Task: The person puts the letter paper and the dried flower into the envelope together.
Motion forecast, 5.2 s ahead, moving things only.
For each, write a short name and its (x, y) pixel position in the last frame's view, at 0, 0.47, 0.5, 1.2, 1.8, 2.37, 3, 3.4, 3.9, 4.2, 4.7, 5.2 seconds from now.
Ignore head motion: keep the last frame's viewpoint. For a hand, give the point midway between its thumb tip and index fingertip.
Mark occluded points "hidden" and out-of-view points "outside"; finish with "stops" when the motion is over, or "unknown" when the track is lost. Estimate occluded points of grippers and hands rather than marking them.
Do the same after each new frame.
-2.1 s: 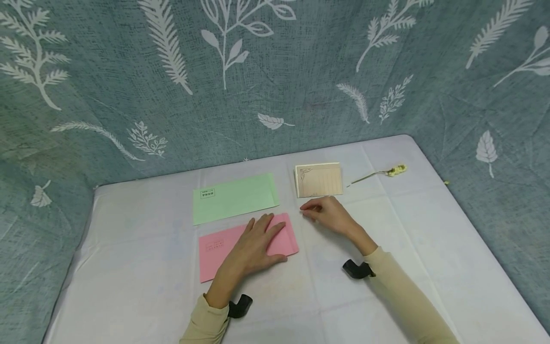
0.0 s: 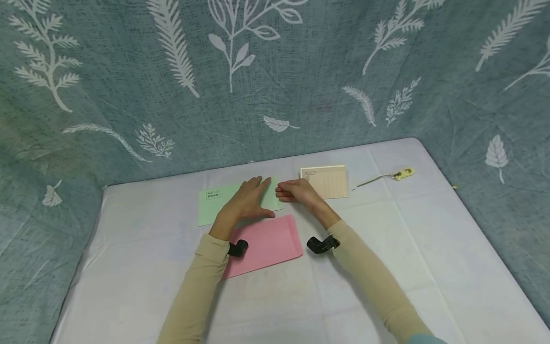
folded beige letter paper: (325, 182) (325, 182) (325, 182) (325, 182) (325, 182) (323, 183) (324, 183) (321, 187) (318, 187) (319, 185) (320, 171) (318, 176)
right hand: (268, 185) (265, 188) (265, 188) (267, 188) (291, 177) (320, 172) (325, 174) (324, 177) (324, 180) (324, 177) (323, 176) (325, 167)

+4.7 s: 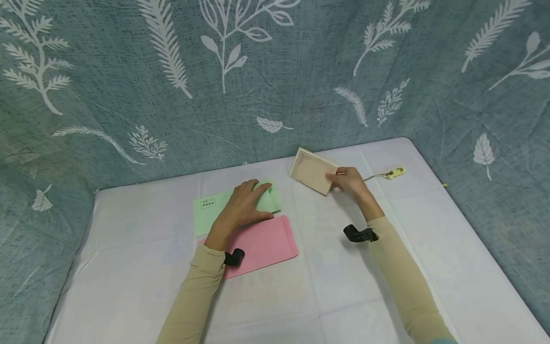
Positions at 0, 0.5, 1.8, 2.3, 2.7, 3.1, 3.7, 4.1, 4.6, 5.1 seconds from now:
folded beige letter paper: (314, 171) (312, 176) (302, 179) (296, 188) (298, 191) (296, 192) (293, 191) (293, 192) (297, 192) (294, 189)
right hand: (316, 176) (319, 167) (310, 173) (305, 181) (305, 185) (304, 184) (301, 184) (300, 185) (302, 183) (300, 179)

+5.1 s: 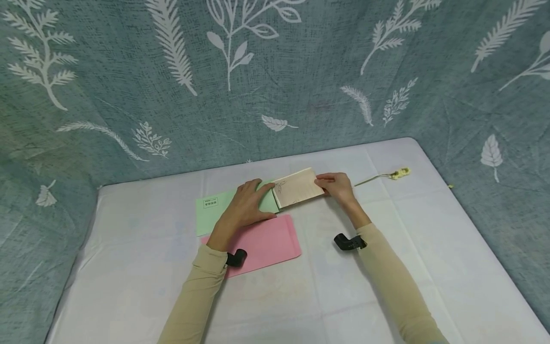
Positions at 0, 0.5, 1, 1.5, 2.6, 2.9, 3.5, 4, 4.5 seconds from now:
folded beige letter paper: (297, 188) (293, 188) (284, 193) (279, 195) (281, 197) (280, 197) (278, 197) hidden hidden
right hand: (304, 178) (302, 178) (292, 185) (288, 189) (275, 193) (274, 193) (270, 193) (265, 196) (264, 197)

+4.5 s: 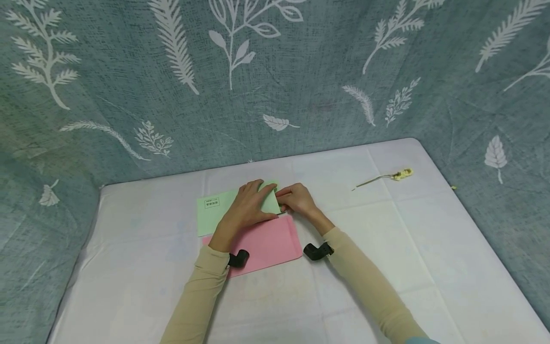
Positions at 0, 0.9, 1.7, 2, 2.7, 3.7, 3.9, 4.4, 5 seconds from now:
dried yellow flower with stem: (391, 175) (391, 175) (391, 175) (391, 175) (391, 175) (386, 175) (385, 174) (386, 172) (372, 167)
right hand: (265, 196) (268, 193) (323, 166) (362, 158) (388, 165) (383, 175) (384, 175) (383, 176) (371, 174)

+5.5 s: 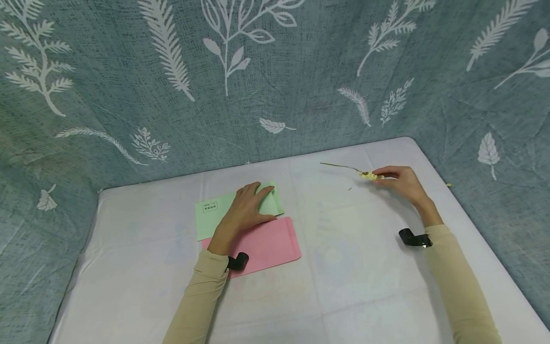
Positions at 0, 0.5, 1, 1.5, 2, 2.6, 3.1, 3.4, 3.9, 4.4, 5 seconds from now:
dried yellow flower with stem: (358, 171) (343, 179) (327, 185) (314, 187) (313, 189) (307, 189) (299, 194) (294, 196) (285, 196) (279, 193) (277, 197)
right hand: (359, 177) (345, 182) (329, 187) (315, 187) (315, 187) (310, 184) (302, 187) (297, 188) (286, 189) (279, 190) (271, 193)

